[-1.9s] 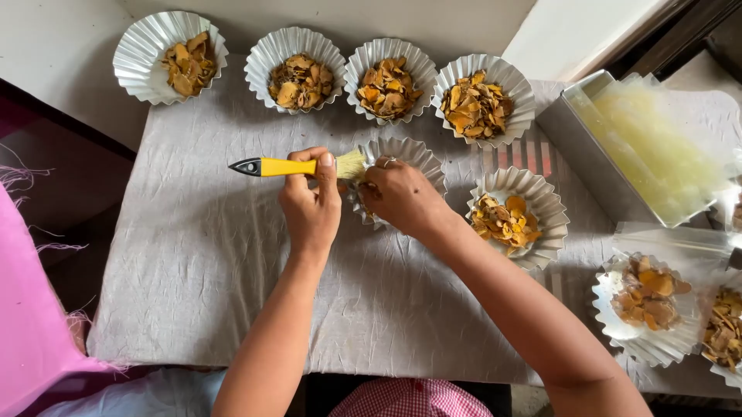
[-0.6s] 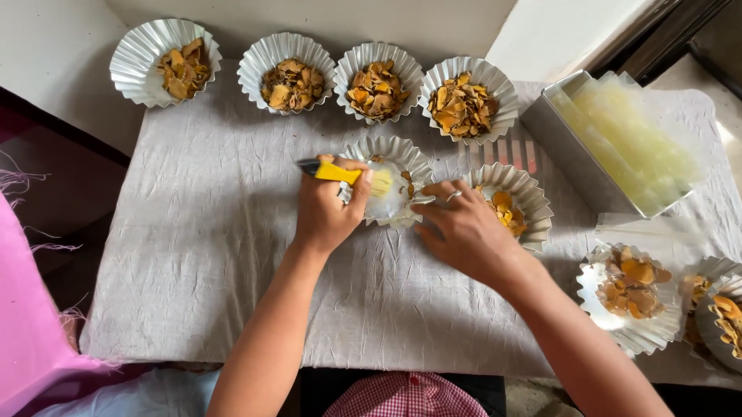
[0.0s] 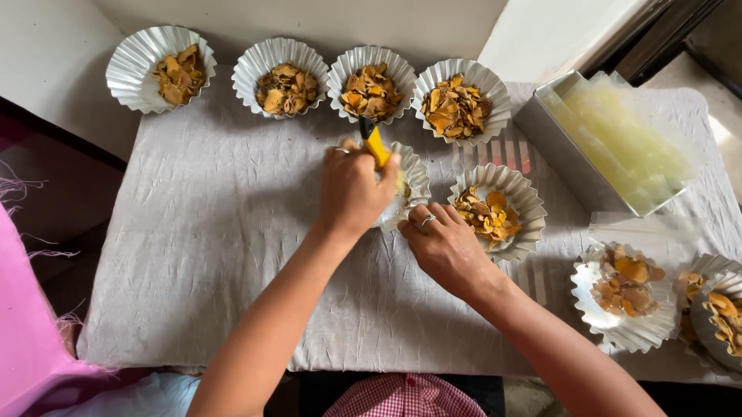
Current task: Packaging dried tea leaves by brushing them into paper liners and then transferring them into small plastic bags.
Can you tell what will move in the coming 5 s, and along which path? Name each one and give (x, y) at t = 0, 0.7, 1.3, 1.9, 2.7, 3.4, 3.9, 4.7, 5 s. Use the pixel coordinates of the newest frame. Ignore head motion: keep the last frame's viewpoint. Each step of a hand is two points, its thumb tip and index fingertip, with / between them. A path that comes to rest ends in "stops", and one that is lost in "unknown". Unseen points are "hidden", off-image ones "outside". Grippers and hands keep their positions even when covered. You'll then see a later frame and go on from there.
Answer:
yellow-handled brush: (378, 151) (353, 157) (306, 167) (301, 168) (284, 174) (304, 173) (296, 168) (296, 177) (303, 177)
left hand: (406, 161)/(387, 173) (371, 179)/(363, 172) (330, 158)/(329, 149) (325, 159)/(323, 147) (317, 160)/(321, 151) (331, 163)/(328, 150) (318, 155)/(316, 138) (330, 168)/(337, 160) (332, 168)/(336, 159)
right hand: (408, 229)/(409, 232) (411, 236)/(411, 237) (393, 210)/(386, 198) (350, 197)/(365, 173) (364, 173)/(362, 165) (456, 185)/(457, 179) (353, 195)/(352, 182) (379, 167)/(380, 165) (431, 186)/(435, 176)

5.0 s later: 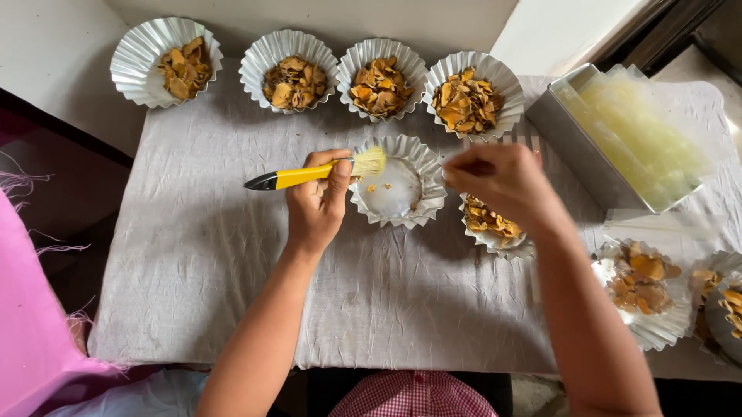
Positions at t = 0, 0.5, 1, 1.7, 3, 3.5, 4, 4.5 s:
yellow-handled brush: (315, 173) (326, 173) (317, 169) (281, 160) (286, 163) (295, 175) (301, 168) (264, 169)
left hand: (345, 163)/(349, 153) (353, 163)/(350, 148) (344, 159)/(343, 147) (305, 146)/(313, 143) (314, 154)/(317, 145) (328, 168)/(332, 160) (330, 159)/(333, 152) (290, 151)/(293, 141)
right hand: (447, 180)/(449, 169) (453, 180)/(451, 170) (369, 178)/(372, 168) (354, 190)/(357, 186) (366, 202)/(373, 199) (375, 166)/(377, 174) (482, 213)/(485, 204) (396, 222)/(394, 228)

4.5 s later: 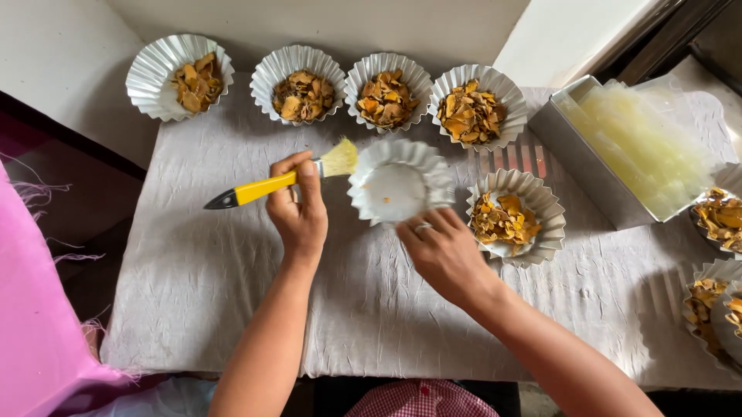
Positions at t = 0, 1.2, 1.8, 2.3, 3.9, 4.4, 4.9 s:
yellow-handled brush: (282, 181) (355, 82) (347, 81) stops
fluted metal cup: (401, 182) (614, 286) (601, 301) stops
fluted metal cup of dried pieces: (721, 213) (721, 213) (726, 207) outside (207, 172) stops
fluted metal cup of dried pieces: (729, 320) (729, 320) hidden hidden (727, 298) (651, 258) (546, 202)
left hand: (306, 163)/(308, 154) (353, 85)/(347, 76) (373, 208)/(373, 192) (453, 256)/(462, 226) (285, 235)/(276, 221) (290, 246)/(281, 233) (408, 283)/(422, 268)
right hand: (407, 231)/(405, 238) (607, 312)/(617, 279) (689, 235)/(704, 240) (679, 267)/(681, 226) (681, 336)/(716, 309) unknown

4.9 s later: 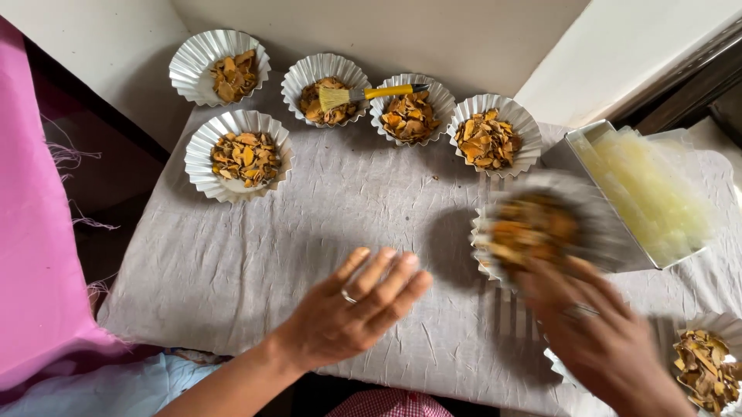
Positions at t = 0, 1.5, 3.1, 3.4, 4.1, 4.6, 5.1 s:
fluted metal cup of dried pieces: (504, 253) (504, 253) (504, 253) (504, 253) (521, 240) (508, 211) (501, 209)
fluted metal cup of dried pieces: (545, 229) (316, 165) stops
fluted metal cup of dried pieces: (708, 365) hidden (699, 301) (430, 207) (403, 187) stops
fluted metal cup of dried pieces: (219, 68) (237, 73) stops
small clear plastic bag: hidden hidden hidden hidden hidden (655, 201) (583, 226)
left hand: (403, 289)/(418, 274) (200, 96)/(197, 97) (303, 212)/(293, 199) (296, 223)/(292, 197) (468, 267)/(488, 248) (474, 236)/(478, 226) (521, 271)/(505, 194)
right hand: (554, 301)/(531, 271) (575, 306)/(573, 273) (630, 349)/(617, 302) (456, 259)/(440, 228) (559, 291)/(557, 246) (641, 209)/(652, 212) (636, 223)/(632, 221)

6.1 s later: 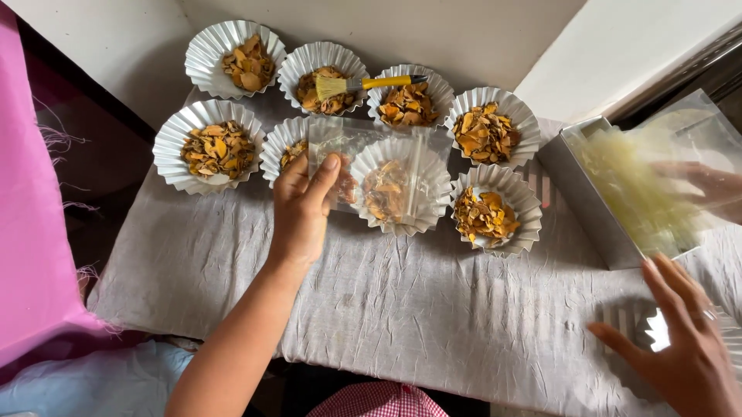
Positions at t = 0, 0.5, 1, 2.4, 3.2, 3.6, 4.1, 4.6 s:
fluted metal cup: (678, 342) (695, 315) stops
fluted metal cup of dried pieces: (495, 210) (495, 210) (495, 210) (495, 210) (495, 210) (485, 211) (424, 203) (426, 201)
fluted metal cup of dried pieces: (400, 185) (400, 185) (400, 185) (396, 224) (214, 254) stops
small clear plastic bag: (371, 170) (406, 204) (386, 230) (563, 231) (613, 231) (556, 236) (479, 220) (474, 211)
left hand: (338, 166)/(342, 163) (383, 188)/(400, 183) (392, 255)/(391, 249) (394, 274)/(406, 269) (324, 299)/(319, 277) (467, 245)/(485, 238) (415, 224)/(418, 211) (410, 195)/(427, 183)
right hand: (591, 341)/(639, 261) (376, 275)/(418, 146) (368, 258)/(382, 184) (517, 251)/(586, 181) (561, 247)/(637, 181) (520, 261)/(564, 187) (459, 249)/(478, 167) (446, 239)/(480, 164)

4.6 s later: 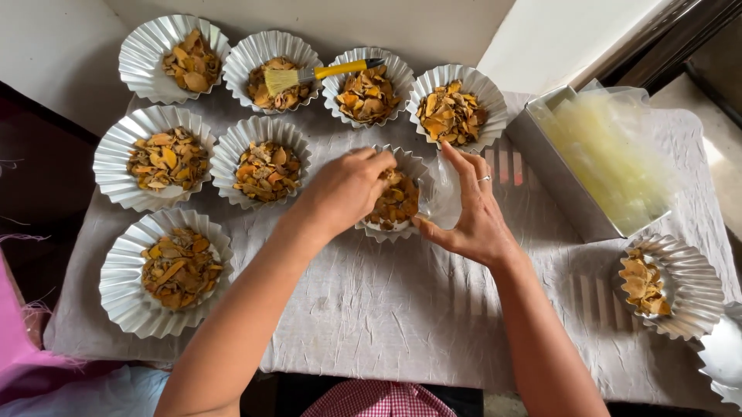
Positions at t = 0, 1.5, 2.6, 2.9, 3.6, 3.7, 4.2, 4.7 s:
small clear plastic bag: (442, 193) (421, 186) (453, 178) (441, 192) (429, 188) (425, 190) (429, 185) (425, 183)
left hand: (376, 183)/(393, 168) (414, 175)/(420, 154) (390, 207)/(399, 181) (384, 197)/(395, 183) (402, 163)/(406, 154) (401, 164)/(404, 154) (419, 171)/(415, 140) (406, 181)/(422, 158)
right hand: (416, 226)/(443, 144) (394, 217)/(430, 137) (433, 209)/(461, 136) (421, 223)/(442, 146) (406, 221)/(435, 145) (404, 220)/(434, 144) (399, 216)/(438, 140) (400, 211)/(441, 139)

